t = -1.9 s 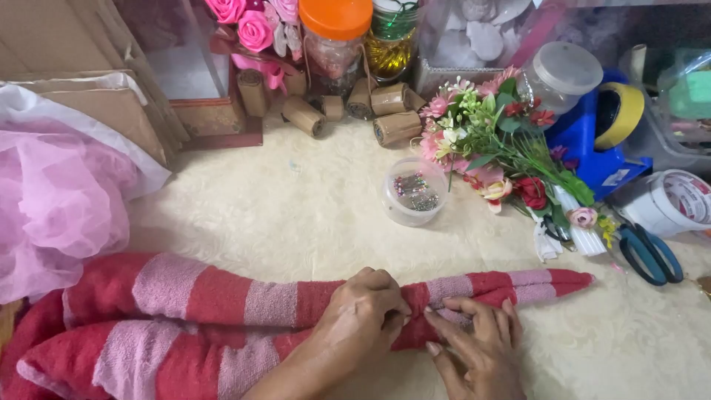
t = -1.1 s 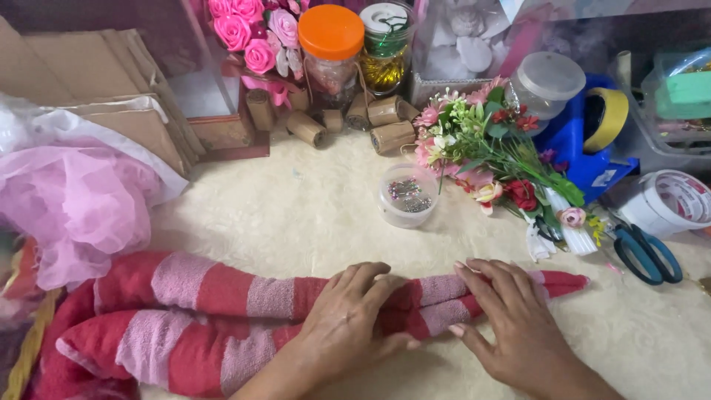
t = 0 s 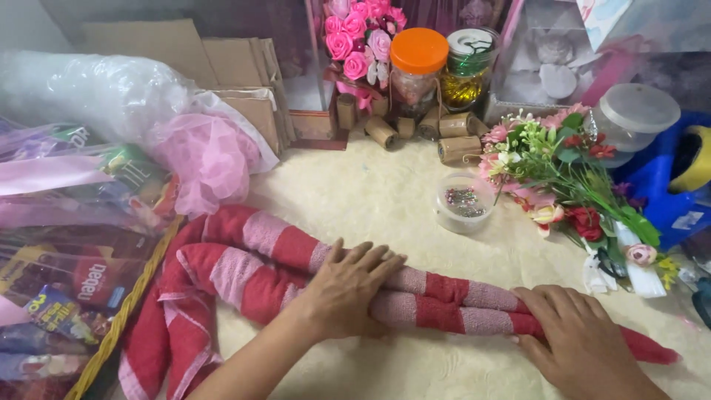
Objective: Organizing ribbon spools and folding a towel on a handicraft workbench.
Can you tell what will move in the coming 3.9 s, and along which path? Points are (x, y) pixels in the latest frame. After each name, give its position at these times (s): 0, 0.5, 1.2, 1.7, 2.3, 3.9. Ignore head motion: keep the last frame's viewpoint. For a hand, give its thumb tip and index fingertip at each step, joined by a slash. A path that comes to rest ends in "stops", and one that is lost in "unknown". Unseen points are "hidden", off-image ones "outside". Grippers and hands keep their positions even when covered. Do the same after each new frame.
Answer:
red and pink striped towel: (339, 291) (361, 283) (380, 282) (387, 277) (392, 281) (387, 283)
left hand: (391, 338)/(405, 256) (357, 328)/(361, 292) (379, 306)/(382, 288) (385, 295)/(380, 275) (394, 293)/(405, 254) (432, 313)/(423, 269)
right hand: (516, 338)/(516, 293) (574, 356)/(574, 303) (589, 357)/(589, 310) (585, 360)/(587, 316) (586, 355)/(591, 311) (582, 262)/(575, 226)

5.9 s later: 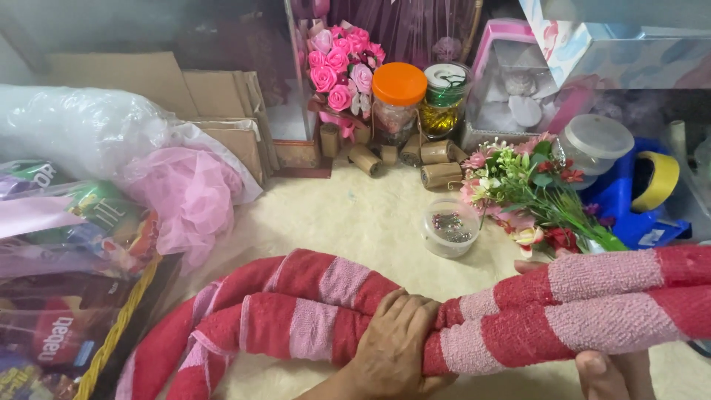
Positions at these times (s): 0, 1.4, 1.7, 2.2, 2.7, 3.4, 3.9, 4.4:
red and pink striped towel: (383, 322) (369, 304) (358, 320) (375, 316) (372, 313) (386, 309) (389, 315) (395, 312)
left hand: (457, 374)/(440, 309) (431, 374)/(421, 318) (256, 364)/(239, 289) (265, 268)/(278, 235) (295, 235)/(287, 207) (312, 222)/(314, 192) (413, 379)/(432, 344) (408, 339)/(392, 328)

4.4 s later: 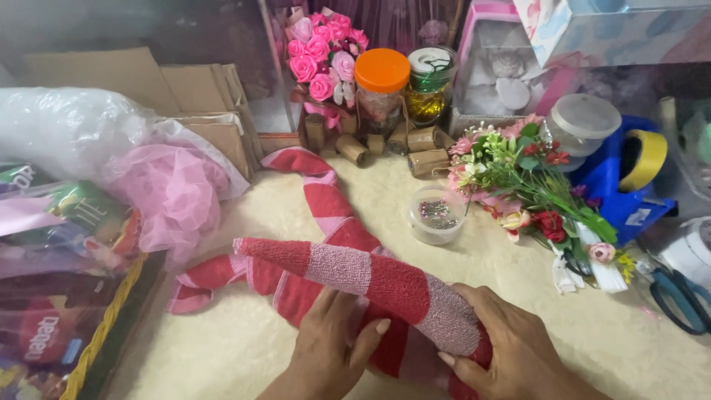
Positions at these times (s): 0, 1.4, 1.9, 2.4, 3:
red and pink striped towel: (372, 294) (456, 338) (434, 329) stops
left hand: (382, 319)/(368, 309) (340, 287)/(339, 261) (303, 258)/(313, 256) (298, 277)/(305, 272) (316, 336)/(315, 299)
right hand: (448, 358)/(449, 288) (592, 363)/(596, 335) unknown

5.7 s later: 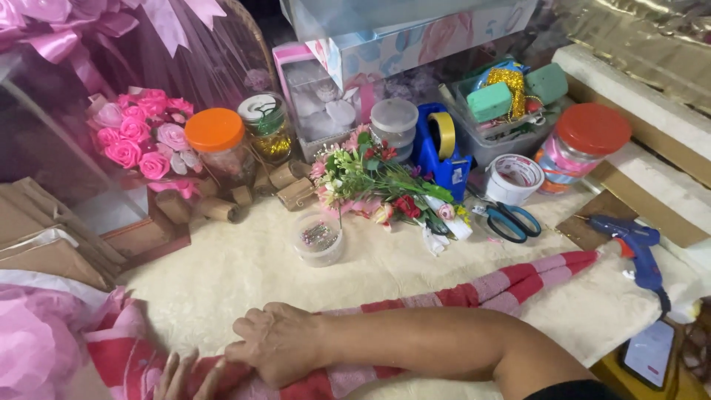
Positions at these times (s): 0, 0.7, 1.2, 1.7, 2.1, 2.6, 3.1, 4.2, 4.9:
red and pink striped towel: (344, 367) (340, 344) (326, 337) (293, 330) stops
small clear tub of pins: (319, 239) (319, 239) (319, 239) (319, 237) (249, 235) (223, 228) stops
clear plastic jar: (571, 156) (563, 162) (513, 175) (429, 195) (320, 227) (287, 247) (272, 256) (302, 255) (280, 261)
red jar lid: (593, 128) (569, 127) (532, 135) (459, 151) (305, 176) (259, 199) (246, 212) (322, 259) (350, 229)
stack of colourful ribbon spools: (564, 162) (561, 168) (510, 181) (425, 202) (323, 233) (289, 252) (271, 262) (294, 261) (297, 263)
orange ribbon spools: hidden hidden hidden (400, 217) (310, 251) hidden hidden hidden (268, 257)
left hand: (224, 368)/(219, 363) (249, 398)/(243, 369) (265, 384)/(275, 335) (335, 269)/(299, 204) (269, 255)/(228, 213) (311, 283)/(266, 220) (295, 292)/(265, 223) (307, 306)/(272, 232) (267, 277)/(231, 227)
right hand: (257, 362)/(242, 354) (535, 139)/(573, 96) unknown

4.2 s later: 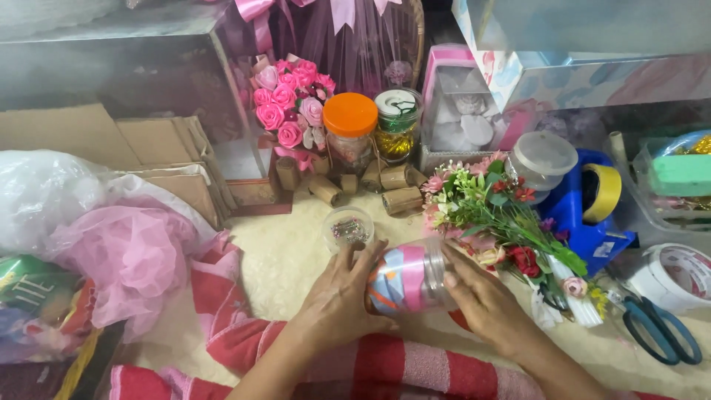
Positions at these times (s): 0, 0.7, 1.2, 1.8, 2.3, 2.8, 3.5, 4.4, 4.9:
clear plastic jar: (409, 278) (385, 275) (418, 272) (445, 275) (444, 275) (485, 231) (616, 203) (406, 271) (325, 267)
red jar lid: (460, 313) (507, 305) stops
lavender ribbon spool: hidden (342, 259) (414, 261) (449, 259) (447, 266) (447, 261) (447, 261) (447, 261) (439, 264)
stack of colourful ribbon spools: (398, 280) (399, 283) (433, 290) (442, 299) (432, 297) stops
orange ribbon spools: hidden (374, 266) (433, 276) hidden hidden (439, 279) (437, 279) stops
left hand: (397, 332)/(385, 242) (378, 295)/(354, 226) (439, 306)/(420, 220) (461, 298)/(431, 218) (383, 237)/(414, 231) (391, 242)/(428, 241) (400, 246)/(425, 240) (349, 221)/(372, 187) (316, 333)/(330, 223)
right hand: (447, 273)/(442, 241) (434, 268)/(408, 270) (449, 270)/(439, 283) (492, 268)/(469, 216) (442, 295)/(444, 225) (487, 259)/(492, 184) outside/(675, 147) (517, 204)/(446, 196) (439, 268)/(427, 250)

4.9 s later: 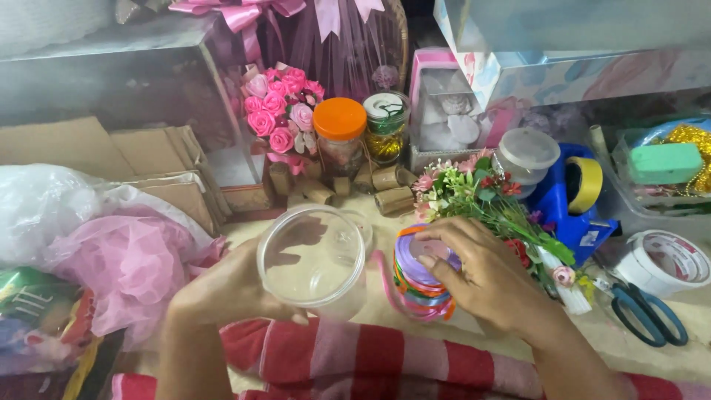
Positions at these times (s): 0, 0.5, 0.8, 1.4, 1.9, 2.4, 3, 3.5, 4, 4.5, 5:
clear plastic jar: (317, 264) (337, 255) (342, 252) (344, 234) (344, 234) (344, 234) (342, 251) (350, 256) (349, 257) (349, 250) (349, 250)
lavender ribbon spool: (427, 256) (426, 254) (425, 252) (437, 239) (445, 242) (419, 233) (336, 228) (354, 286) (350, 272) stops
orange ribbon spools: (424, 277) (424, 277) (424, 277) (424, 277) (424, 277) (424, 277) (424, 277) (424, 277) (424, 277) (413, 259) (437, 250)
left hand: (310, 328)/(321, 222) (328, 298)/(330, 222) (338, 295)/(340, 219) (386, 259)/(388, 231) (428, 246)/(426, 240) (396, 239)/(391, 232) (341, 284)/(324, 189) (339, 282)/(331, 211) (336, 279)/(332, 210) (343, 265)/(330, 204) (425, 322)/(396, 263)
right hand: (428, 261)/(416, 245) (430, 254)/(420, 232) (407, 283)/(414, 228) (432, 247)/(421, 214) (438, 238)/(419, 212) (436, 243)/(428, 227) (355, 222)/(347, 211) (343, 257)/(347, 255) (348, 246)/(360, 256) (404, 295)/(399, 226) (439, 273)/(429, 221)

